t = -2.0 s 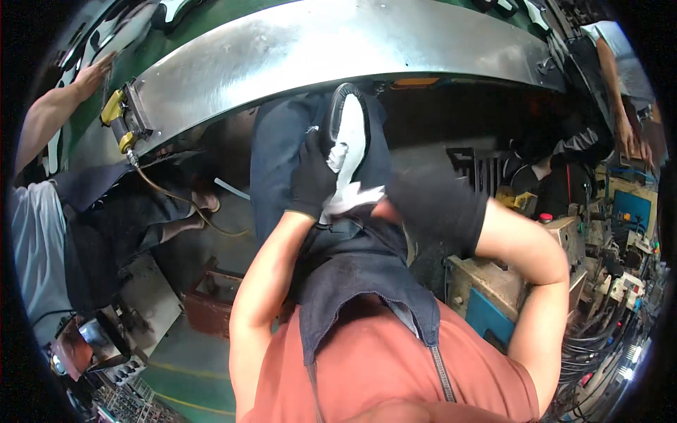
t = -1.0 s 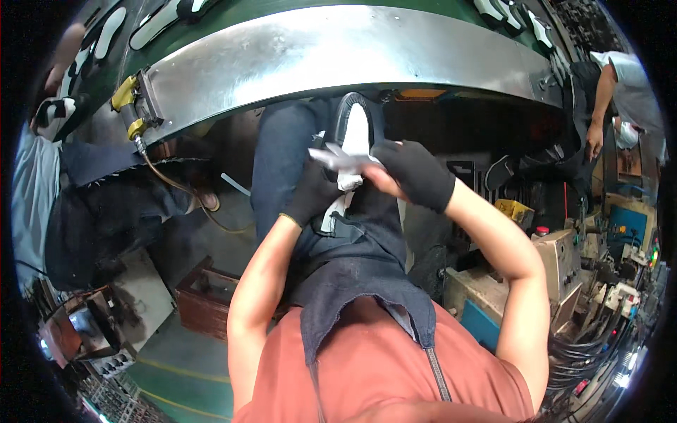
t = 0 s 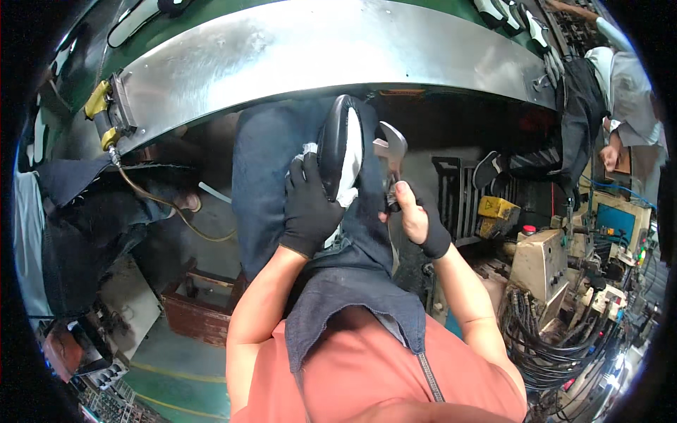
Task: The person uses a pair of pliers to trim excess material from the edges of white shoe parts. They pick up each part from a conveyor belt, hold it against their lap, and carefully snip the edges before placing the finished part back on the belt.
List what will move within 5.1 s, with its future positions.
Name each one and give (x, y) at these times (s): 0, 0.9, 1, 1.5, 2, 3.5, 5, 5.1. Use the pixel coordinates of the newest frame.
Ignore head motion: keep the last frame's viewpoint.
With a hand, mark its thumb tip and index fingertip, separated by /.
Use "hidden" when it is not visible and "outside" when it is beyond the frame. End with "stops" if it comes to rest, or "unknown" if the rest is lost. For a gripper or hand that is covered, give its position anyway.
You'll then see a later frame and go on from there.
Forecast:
metal lasting pliers: (392, 161) (381, 186) (386, 188) (385, 196) (380, 183) (317, 174) hidden hidden
black and white shoe: (341, 164) outside stops
black and white shoe: hidden outside outside outside outside (308, 188) (312, 250) (312, 252)
left hand: (351, 193)/(310, 151) (315, 74)/(315, 52) (268, 26)/(256, 5) outside outside (295, 119)/(316, 126) (285, 244)/(299, 199) (283, 244)/(300, 201)
right hand: (392, 183)/(380, 199) (389, 193)/(371, 205) (388, 197)/(371, 206) (387, 204)/(365, 219) (385, 192)/(363, 206) (322, 194)/(318, 200) (329, 269)/(323, 261) (329, 268)/(323, 262)

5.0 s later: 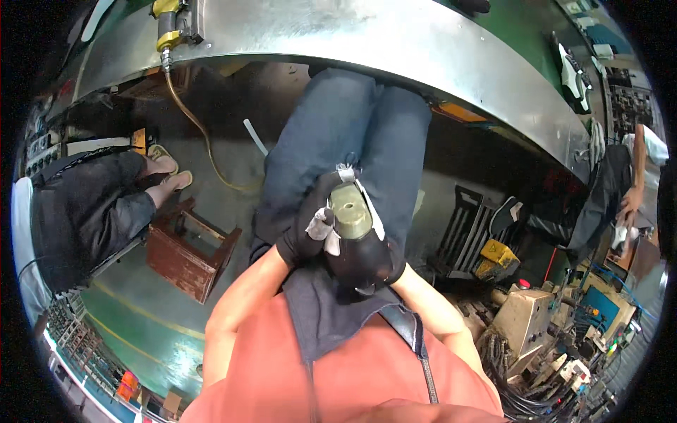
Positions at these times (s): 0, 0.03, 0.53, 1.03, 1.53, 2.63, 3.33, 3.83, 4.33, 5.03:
metal lasting pliers: hidden hidden (384, 149) (380, 180) (392, 195) (371, 208) (416, 222) (392, 178) (355, 227) (404, 160)
black and white shoe: (354, 227) (355, 228) (357, 173) (375, 161) (373, 165) (375, 163) (379, 161) (388, 145) (364, 134) (386, 155)
left hand: (326, 212)/(347, 174) (324, 211)/(347, 175) (349, 146)/(343, 125) (364, 186)/(344, 151) (368, 166)/(355, 128) (363, 211)/(347, 174) (356, 180)/(345, 149) (368, 190)/(354, 148) (348, 155)/(325, 125) (360, 134)/(367, 141)
right hand: (343, 253)/(337, 244) (343, 252)/(337, 245) (393, 150)/(370, 179) (389, 192)/(389, 197) (405, 197)/(394, 224) (385, 223)/(386, 221) (419, 243)/(409, 255) (399, 189)/(416, 176) (374, 238)/(379, 234) (420, 179)/(436, 186)

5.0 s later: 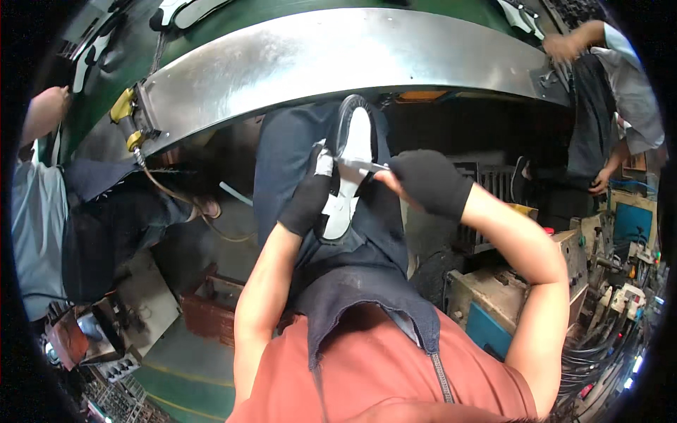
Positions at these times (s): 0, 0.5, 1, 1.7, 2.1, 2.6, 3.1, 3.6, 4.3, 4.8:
metal lasting pliers: (362, 166) (365, 199) (370, 187) (398, 192) (394, 206) (393, 211) (399, 219) (392, 206) (341, 189) (347, 172)
black and white shoe: (349, 167) (339, 164) (348, 167) (348, 171) (342, 62) outside stops
black and white shoe: (201, 11) (201, 11) (201, 11) (201, 11) (201, 11) (201, 11) outside (248, 14) (313, 170) (319, 153)
left hand: (321, 157)/(333, 160) (332, 159)/(317, 141) (350, 164)/(326, 141) (360, 196)/(322, 141) (352, 38)/(336, 24) (312, 106)/(311, 96) (264, 9)/(236, 1) (211, 67)/(211, 52) (283, 113)/(316, 127) (296, 112)/(332, 123)
right hand: (381, 178)/(402, 178) (385, 208)/(400, 205) (395, 205)/(407, 199) (398, 205)/(386, 219) (394, 215)/(382, 231) (395, 221)/(385, 236) (393, 225)/(380, 234) (393, 219)/(377, 223) (357, 194)/(335, 213) (363, 170)/(346, 198)

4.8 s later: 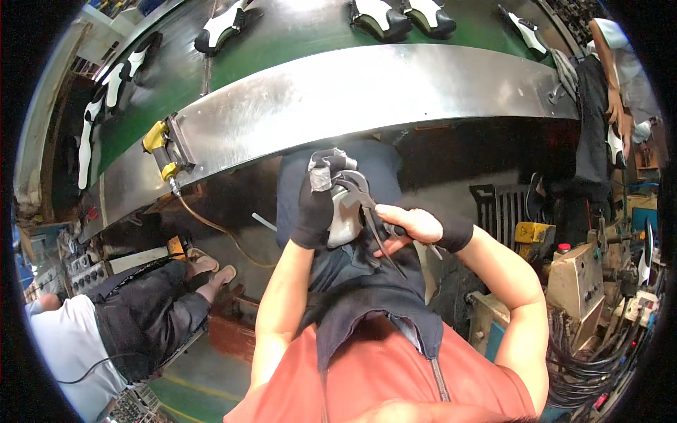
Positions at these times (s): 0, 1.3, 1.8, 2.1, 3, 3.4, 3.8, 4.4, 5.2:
metal lasting pliers: (366, 206) (346, 210) (338, 211) (344, 207) (369, 190) (371, 217) (372, 232) (374, 251) (363, 247)
black and white shoe: (342, 206) (336, 203) (331, 201) (333, 224) (348, 215) (358, 202) (353, 209) (350, 213) (357, 203)
left hand: (318, 159)/(350, 163) (310, 160)/(340, 168) (308, 170)/(335, 175) (301, 217)/(311, 192) (343, 209)/(330, 191) (363, 229)/(337, 205) (342, 204)/(339, 186) (340, 247)/(341, 231) (357, 246)/(340, 225)
right hand: (380, 204)/(367, 228) (357, 214)/(345, 226) (335, 227)/(334, 226) (345, 259)/(342, 252) (379, 185)/(369, 204) (376, 226)/(392, 227) (378, 229)/(380, 245) (386, 257)/(397, 262) (377, 257)/(378, 247)

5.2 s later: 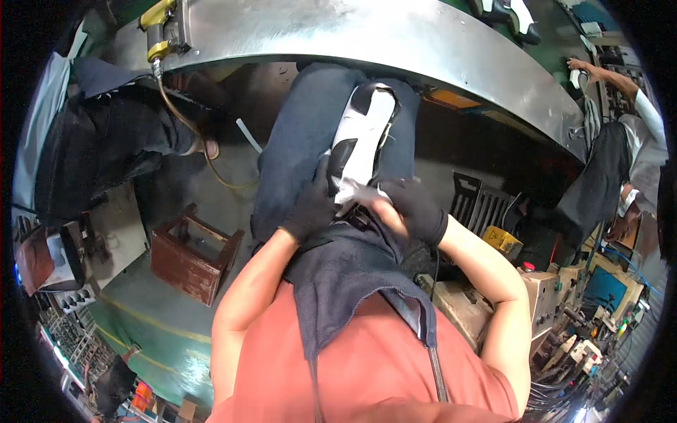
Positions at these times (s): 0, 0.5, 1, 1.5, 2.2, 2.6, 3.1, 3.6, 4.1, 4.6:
metal lasting pliers: (362, 194) (372, 198) (406, 190) (372, 166) (377, 188) (374, 178) (385, 149) (380, 148) (310, 242) (384, 174)
black and white shoe: (362, 145) (360, 151) (373, 150) (365, 132) (353, 128) (352, 137) (366, 136) (364, 135) (371, 137) (369, 147)
left hand: (344, 192)/(330, 163) (349, 202)/(332, 165) (364, 179)/(355, 140) (343, 180)/(331, 147) (343, 160)/(329, 128) (332, 155)/(326, 120) (363, 169)/(337, 116) (346, 121)/(349, 112) (373, 143)/(356, 118) (372, 181)/(356, 123)
right hand: (378, 209)/(378, 199) (388, 209)/(395, 209) (418, 211)/(410, 216) (380, 179)/(396, 171) (393, 200)/(406, 199) (388, 191)/(394, 193) (394, 163)/(409, 161) (393, 162)/(407, 157) (360, 228)/(380, 212) (392, 197)/(410, 193)

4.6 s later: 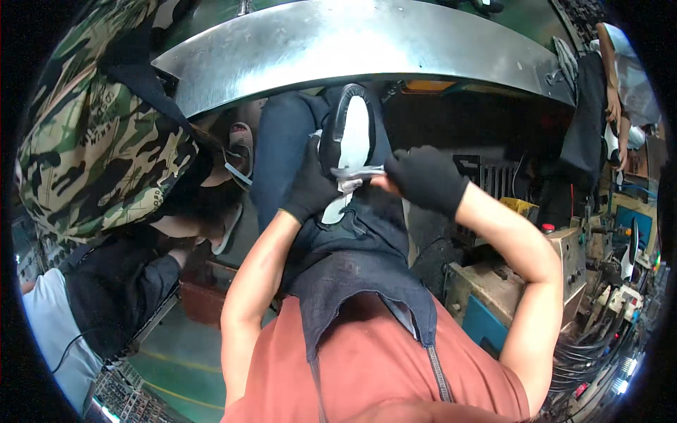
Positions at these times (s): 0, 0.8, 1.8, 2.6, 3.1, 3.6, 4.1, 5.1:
metal lasting pliers: (360, 172) (404, 181) (396, 184) (397, 179) (385, 176) (346, 168) (339, 148) hidden
black and white shoe: (348, 151) (353, 146) outside stops
black and white shoe: (163, 11) (163, 11) outside outside (317, 155) (324, 154) (323, 154) (320, 182)
left hand: (358, 183)/(329, 132) (365, 174)/(333, 121) outside outside (320, 129)/(318, 118) (299, 102)/(326, 111) (300, 96)/(329, 103) (255, 139)/(316, 135)
right hand: (372, 193)/(392, 185) (407, 190)/(387, 203) (397, 193)/(389, 211) (398, 190)/(379, 193) (390, 193)/(378, 213) (367, 167)/(338, 185) (344, 169)/(340, 187) (326, 216)/(322, 197)

